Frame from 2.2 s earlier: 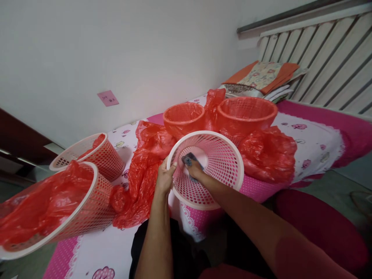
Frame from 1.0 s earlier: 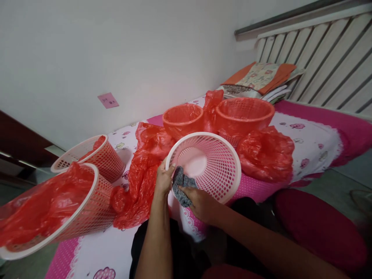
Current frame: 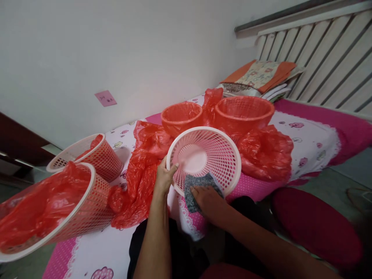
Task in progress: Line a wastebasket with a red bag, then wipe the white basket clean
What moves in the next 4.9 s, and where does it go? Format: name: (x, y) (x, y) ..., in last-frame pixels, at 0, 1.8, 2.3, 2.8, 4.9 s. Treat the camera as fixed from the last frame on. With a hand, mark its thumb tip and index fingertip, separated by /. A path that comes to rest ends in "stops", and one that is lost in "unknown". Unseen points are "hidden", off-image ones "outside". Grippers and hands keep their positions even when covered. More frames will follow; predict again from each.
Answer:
gray cleaning cloth: (199, 190) hidden (185, 190) (208, 192) (185, 168)

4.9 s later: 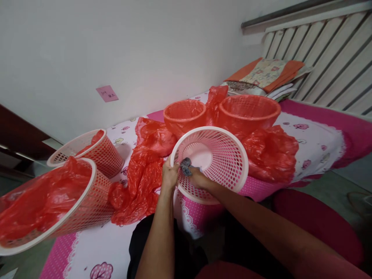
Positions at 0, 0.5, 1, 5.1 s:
pale pink-white mesh wastebasket: (209, 164) (210, 166) (210, 166) (202, 177)
gray cleaning cloth: (187, 167) (197, 192) (216, 189) (232, 202)
left hand: (180, 162)/(179, 152) (180, 162)/(180, 153) (182, 165)/(182, 151) (174, 175)/(172, 163)
right hand: (184, 174)/(181, 172) (206, 216)/(189, 198) (220, 201)/(212, 198) (239, 205)/(237, 195)

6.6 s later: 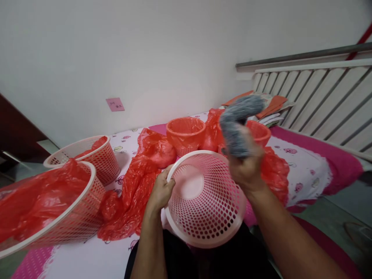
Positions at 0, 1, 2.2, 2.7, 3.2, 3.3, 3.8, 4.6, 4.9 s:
pale pink-white mesh wastebasket: (203, 198) (204, 202) (186, 175) (198, 185) stops
gray cleaning cloth: (237, 122) (200, 159) (221, 171) (249, 170) (227, 177) (212, 176) (195, 181) (209, 167) (211, 168)
left hand: (176, 180)/(181, 165) (176, 183)/(183, 168) (212, 197)/(220, 184) (186, 182)/(187, 171) unknown
right hand: (213, 147)/(213, 131) (201, 163)/(194, 152) (211, 162)/(213, 159) (248, 164)/(250, 161) (223, 172)/(222, 167) (207, 181)/(207, 170) (182, 203)/(174, 181) (196, 172)/(190, 159) (203, 163)/(206, 159)

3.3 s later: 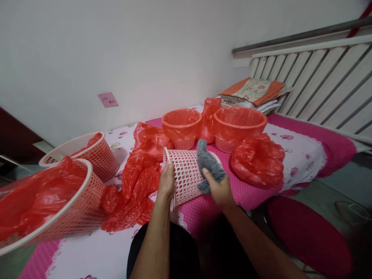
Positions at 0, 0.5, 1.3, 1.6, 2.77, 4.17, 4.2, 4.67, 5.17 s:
gray cleaning cloth: (208, 165) (191, 171) (205, 157) (208, 159) (202, 172) (211, 161) (211, 161) (218, 170) (184, 176)
left hand: (171, 160)/(178, 161) (171, 160)/(177, 164) (175, 160)/(181, 161) (178, 163)/(180, 166) (166, 159)/(172, 160) (177, 168)/(180, 165) (176, 168)/(179, 164) (175, 162)/(176, 160) (167, 159)/(172, 163)
right hand: (203, 170)/(203, 160) (179, 193)/(170, 172) (192, 163)/(186, 151) (200, 154)/(202, 150) (197, 182)/(191, 169) (208, 158)/(208, 151) (208, 159)/(208, 151) (218, 174)/(215, 162) (171, 191)/(168, 174)

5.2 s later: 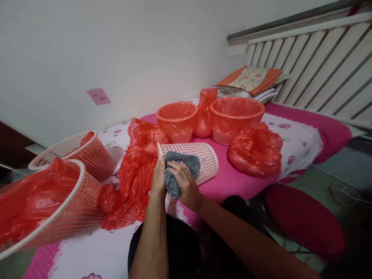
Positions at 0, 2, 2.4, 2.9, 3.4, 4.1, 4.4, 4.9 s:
gray cleaning cloth: (181, 170) (210, 162) (182, 170) (178, 152) (206, 147) (217, 162) (199, 165) (175, 161)
right hand: (168, 187)/(164, 170) (209, 170)/(205, 157) (172, 185)/(166, 170) (173, 157)/(165, 147) (205, 147)/(203, 145) (214, 160)/(216, 150) (192, 174)/(190, 159) (168, 168)/(158, 158)

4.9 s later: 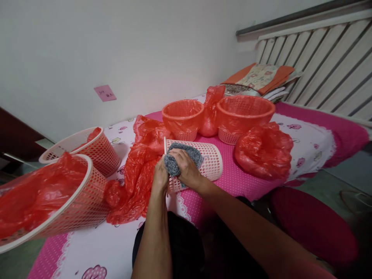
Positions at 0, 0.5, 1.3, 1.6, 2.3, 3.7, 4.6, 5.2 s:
pale pink-white mesh wastebasket: (194, 164) (194, 165) (194, 167) (193, 169) (195, 168) (196, 170) (200, 177) (204, 179)
gray cleaning cloth: (181, 159) (196, 160) (216, 162) (217, 169) (209, 169) (220, 156) (223, 167) (187, 181)

